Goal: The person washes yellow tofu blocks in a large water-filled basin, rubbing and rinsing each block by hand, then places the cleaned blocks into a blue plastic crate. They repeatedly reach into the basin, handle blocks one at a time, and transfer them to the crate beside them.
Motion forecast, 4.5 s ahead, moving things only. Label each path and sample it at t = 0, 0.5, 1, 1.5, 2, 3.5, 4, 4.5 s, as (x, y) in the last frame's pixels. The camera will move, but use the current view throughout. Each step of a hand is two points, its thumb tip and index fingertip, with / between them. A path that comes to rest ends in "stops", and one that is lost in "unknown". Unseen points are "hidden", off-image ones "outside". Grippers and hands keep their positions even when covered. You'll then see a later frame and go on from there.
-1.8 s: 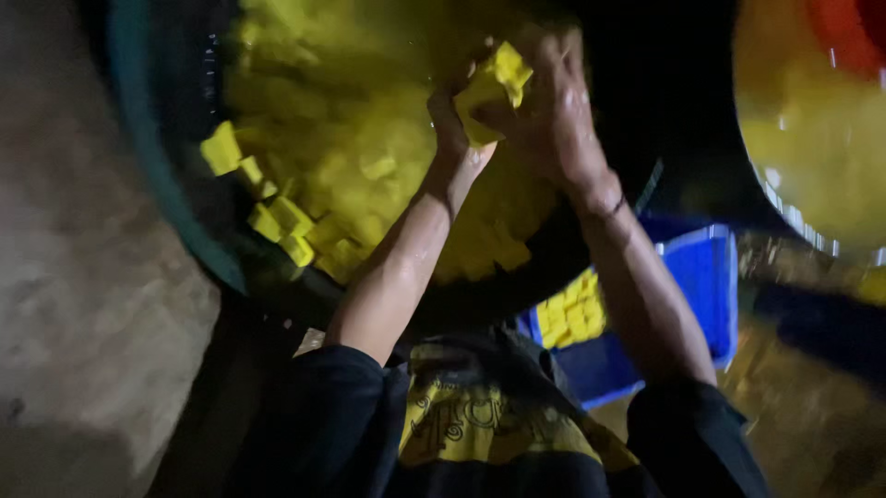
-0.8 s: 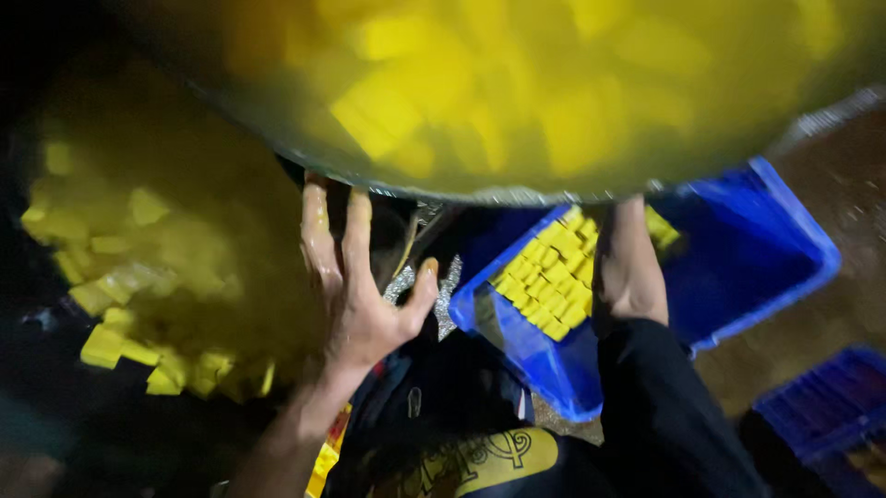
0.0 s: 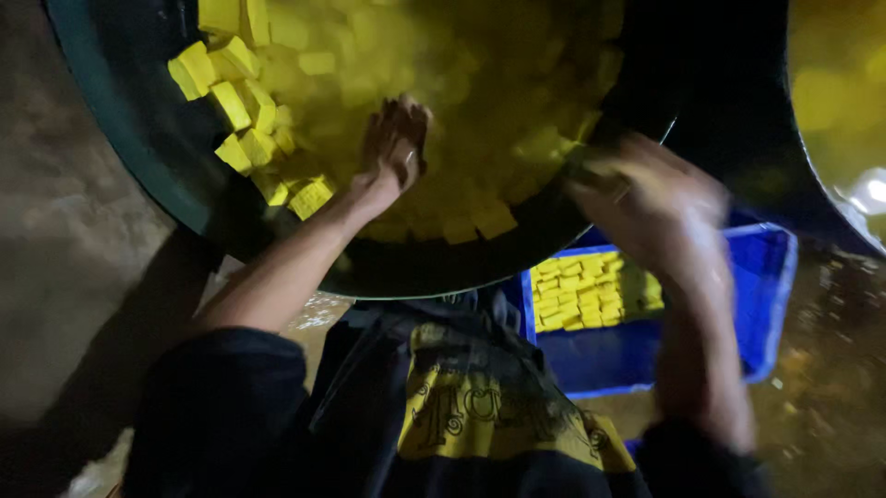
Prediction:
stack of yellow tofu blocks: hidden hidden hidden outside outside (357, 5) (478, 54) (685, 313)
left hand: (414, 139)/(423, 118) (433, 133)/(442, 109) (420, 20)/outside outside outside outside (471, 8)/outside (668, 284)/(696, 201)
right hand: (588, 201)/(589, 171) (535, 125)/(529, 106) outside outside (414, 31)/outside outside (452, 89)/outside (679, 349)/(690, 291)

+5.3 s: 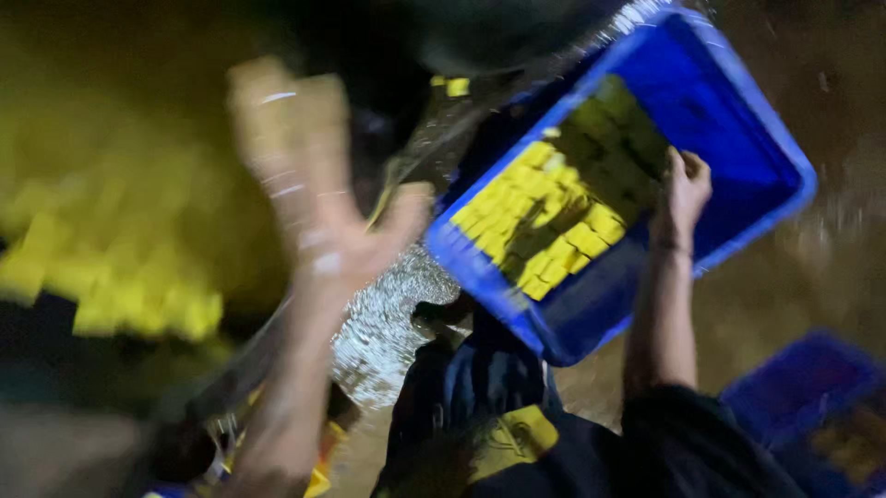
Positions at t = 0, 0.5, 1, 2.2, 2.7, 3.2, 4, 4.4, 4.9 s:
brown bucket: hidden outside (149, 467) (154, 444) (327, 491) (638, 438) (655, 390) (633, 339) (797, 160)
left hand: (415, 200)/(318, 117) (402, 466)/(384, 461) outside outside (286, 461)/(298, 429) (536, 283)/(559, 272) (538, 214)/(555, 215) (544, 240)/(546, 227) (447, 262)/(436, 235)
right hand: (665, 142)/(670, 141) (336, 368)/(328, 335) (199, 408)/(212, 405) (236, 402)/(231, 395) (411, 483)/(405, 465) (651, 478)/(658, 466) (716, 483)/(754, 446) (678, 393)/(765, 366) outside

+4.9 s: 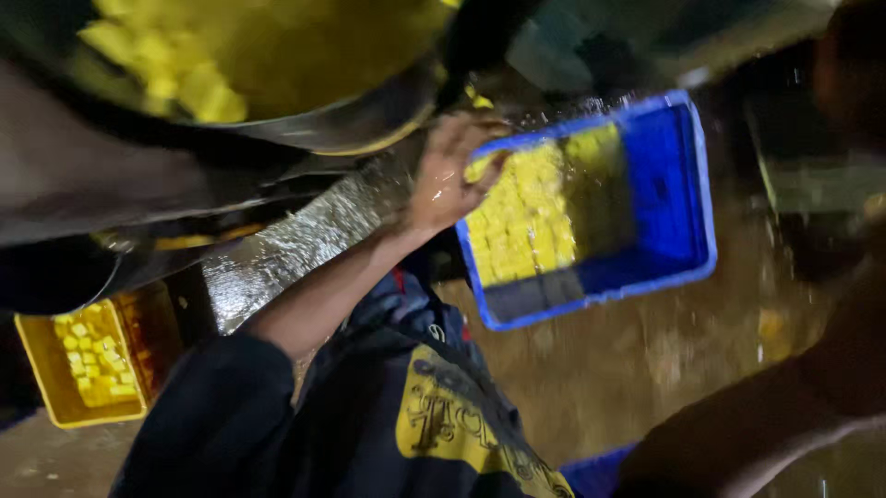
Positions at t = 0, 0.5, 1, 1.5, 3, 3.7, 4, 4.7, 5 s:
large dark green basin: (249, 35) outside outside outside outside stops
brown bucket: (856, 83) outside outside hidden hidden hidden hidden hidden hidden
left hand: (493, 161)/(494, 135) outside (374, 32)/(361, 42) (366, 97)/(359, 85) (357, 49)/(359, 21) outside outside outside outside
right hand: outside (514, 97)/(529, 65) (385, 58)/(391, 24) (409, 77)/(404, 67) (362, 51)/(359, 1) outside outside outside outside

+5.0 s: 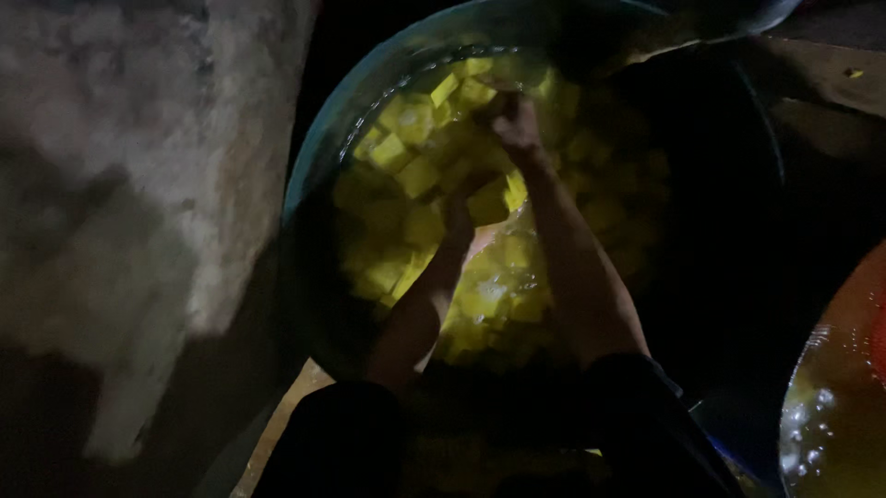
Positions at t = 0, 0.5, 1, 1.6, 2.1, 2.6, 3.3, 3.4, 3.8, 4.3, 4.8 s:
stack of yellow tofu blocks: (496, 198) (562, 231) outside (496, 402) hidden hidden hidden hidden hidden hidden hidden
stack of yellow tofu blocks: hidden hidden hidden hidden hidden hidden (495, 146) (503, 143) (531, 126) (523, 165) (493, 194)
left hand: (459, 169)/(485, 166) (556, 180)/(577, 179) (672, 466)/(709, 452) (505, 272)/(514, 247) (472, 278)/(494, 260) (487, 141)/(490, 107) (523, 152)/(500, 118) (527, 151)/(503, 116) (535, 112)/(537, 107) (506, 129)/(525, 122) (483, 158)/(516, 151)
right hand: (448, 107)/(467, 68) (566, 278)/(604, 217) outside/(638, 491) (517, 380)/(512, 377) (523, 293)/(529, 282) (536, 172)/(543, 163) (541, 137)/(542, 134) (547, 165)/(549, 161) (558, 198)/(561, 194) (537, 200)/(542, 196) (454, 152)/(461, 147)

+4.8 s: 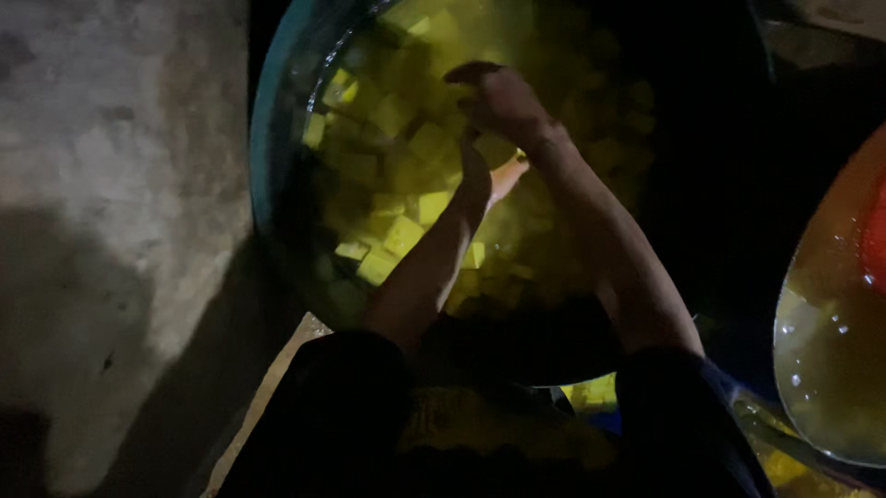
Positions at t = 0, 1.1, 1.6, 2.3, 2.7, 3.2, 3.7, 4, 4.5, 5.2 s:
stack of yellow tofu blocks: (496, 149) (493, 151) (579, 183) (501, 389) (465, 375) hidden hidden hidden hidden hidden
stack of yellow tofu blocks: hidden hidden hidden hidden hidden hidden hidden hidden (404, 53) (433, 95)
left hand: (483, 112)/(516, 102) (494, 125)/(507, 112) (569, 140)/(603, 141) (588, 373)/(573, 332) unknown
right hand: (457, 103)/(464, 97) (503, 96)/(499, 89) (582, 205)/(649, 160) (521, 388)/(508, 371) (482, 346)/(476, 342) (491, 251)/(497, 241) (516, 190)/(524, 189) (464, 65)/(473, 68) (431, 17)/(435, 21) (428, 127)/(430, 81)

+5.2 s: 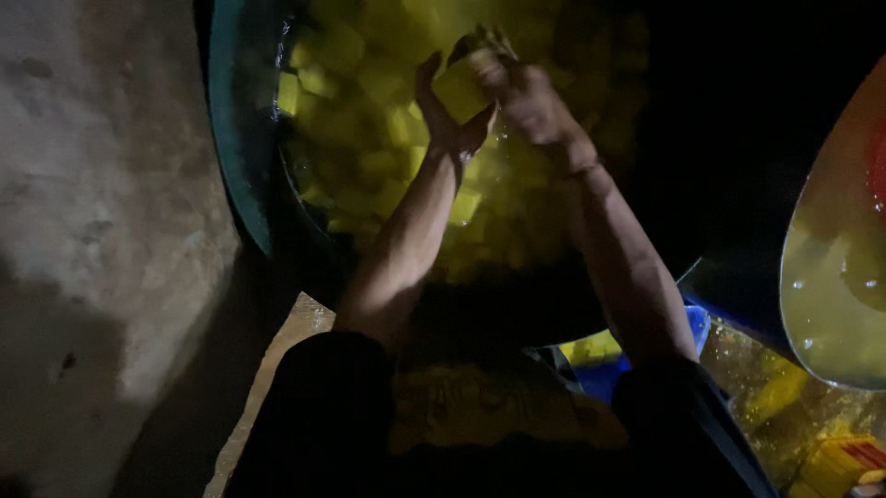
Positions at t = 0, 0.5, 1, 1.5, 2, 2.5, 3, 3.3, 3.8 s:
stack of yellow tofu blocks: (464, 86) (366, 25) (386, 37) (548, 108) (636, 382) (484, 313) hidden hidden hidden
left hand: (431, 42)/(469, 31) (311, 12)/outside (345, 22)/(373, 3) (524, 71)/(557, 59) (693, 343)/(716, 330) (543, 191)/(540, 172) (441, 205)/(454, 175) (437, 171)/(460, 164) (479, 109)/(480, 92)
right hand: (468, 125)/(470, 76) (464, 116)/(464, 92) (431, 86)/(441, 58) (554, 142)/(596, 97) (647, 380)/(644, 345) (506, 271)/(506, 277) (613, 266)/(625, 261) (512, 175)/(520, 179) (535, 110)/(546, 111)

